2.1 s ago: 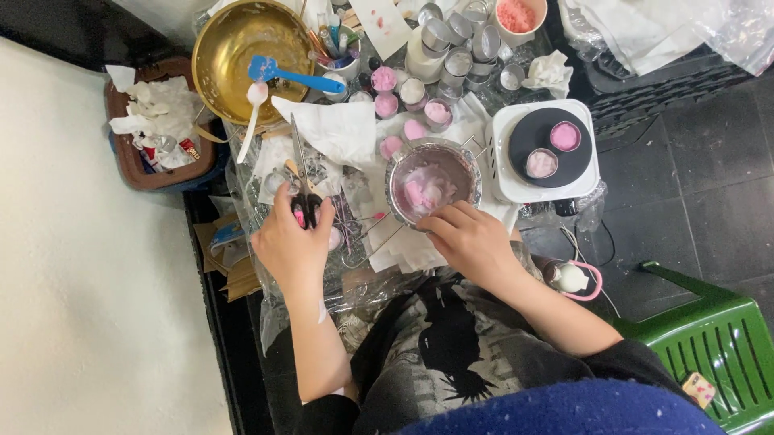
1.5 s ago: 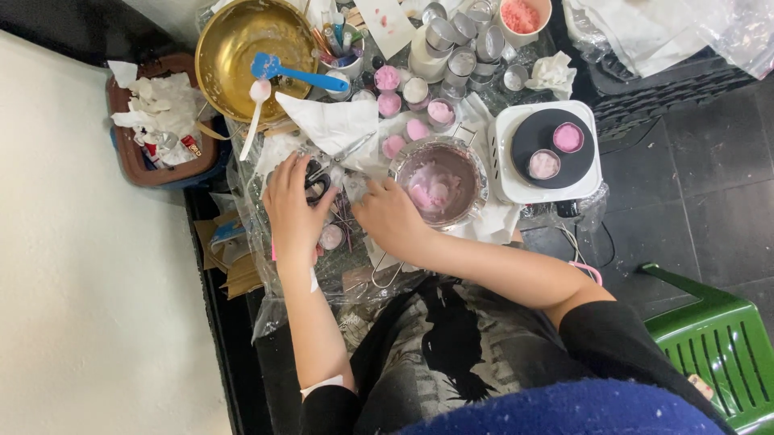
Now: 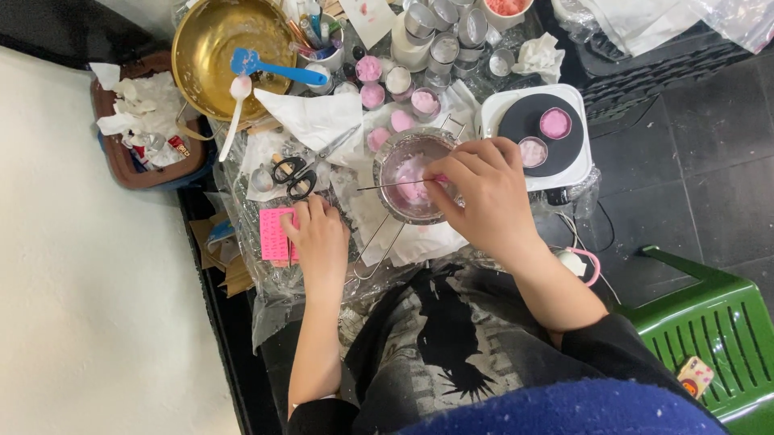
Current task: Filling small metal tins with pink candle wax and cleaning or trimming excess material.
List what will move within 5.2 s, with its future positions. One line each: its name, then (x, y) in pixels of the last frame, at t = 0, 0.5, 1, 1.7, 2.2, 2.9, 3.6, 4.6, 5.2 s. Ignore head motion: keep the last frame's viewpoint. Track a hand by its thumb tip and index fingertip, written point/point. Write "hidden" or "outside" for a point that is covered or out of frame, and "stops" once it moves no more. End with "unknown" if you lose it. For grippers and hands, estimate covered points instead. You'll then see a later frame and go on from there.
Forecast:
pink-handled needle tool: (404, 182) (406, 185) (437, 173) hidden hidden hidden hidden hidden hidden
left hand: (337, 224)/(334, 220) (338, 226)/(335, 220) (392, 195)/(403, 180) (300, 167)/(297, 149) (305, 159)/(302, 156) (394, 176)/(394, 165) (323, 187)/(375, 141) (362, 197)/(404, 195) (394, 188)/(399, 219)
right hand: (429, 184)/(432, 175) (433, 184)/(434, 176) (454, 180)/(456, 172) (361, 210)/(357, 202) (363, 209)/(357, 201) (379, 249)/(371, 223) (409, 183)/(397, 201) (419, 201)/(380, 181) (402, 218)/(378, 196)

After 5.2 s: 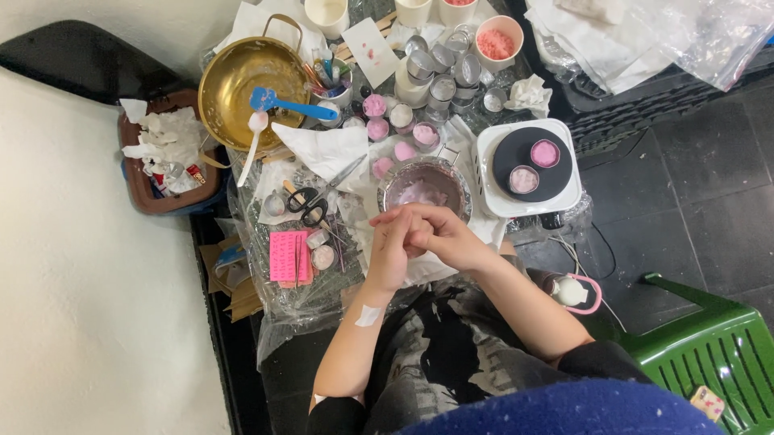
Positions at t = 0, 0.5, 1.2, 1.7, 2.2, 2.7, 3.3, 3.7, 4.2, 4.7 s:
pink-handled needle tool: hidden hidden hidden hidden hidden hidden hidden (371, 231) (366, 224) (465, 205)
left hand: (400, 212)/(404, 241) (408, 245)/(385, 248) (435, 217)/(438, 193) (427, 229)/(433, 219) (429, 236)/(429, 226) (423, 229)/(418, 220) (419, 228)/(421, 218) (354, 234)/(349, 214) (353, 225)/(351, 219) (410, 233)/(390, 205)
right hand: (407, 238)/(385, 220) (449, 194)/(411, 174) (448, 193)/(436, 223) (457, 192)/(421, 213) (469, 177)/(422, 202) (462, 170)/(417, 186) (441, 199)/(411, 205) (456, 214)/(455, 217) (422, 214)/(415, 208) (476, 205)/(465, 205)

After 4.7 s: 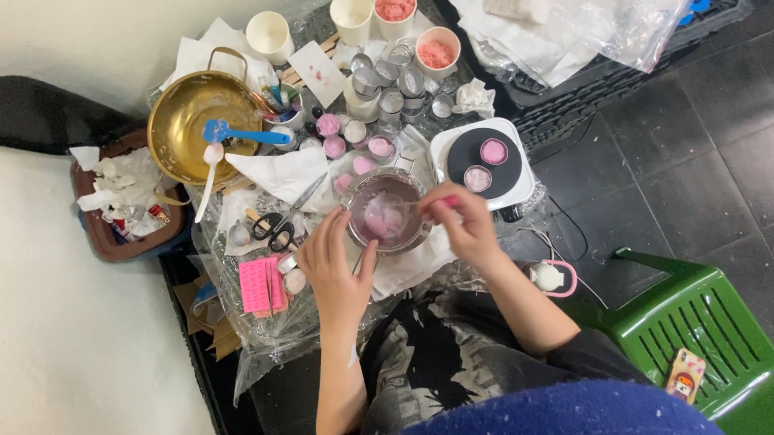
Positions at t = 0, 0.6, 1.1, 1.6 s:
pink-handled needle tool: (426, 205) (516, 182) stops
left hand: (374, 240)/(349, 215) (377, 280)/(360, 250) stops
right hand: (436, 204)/(425, 205) (535, 181)/(523, 185) stops

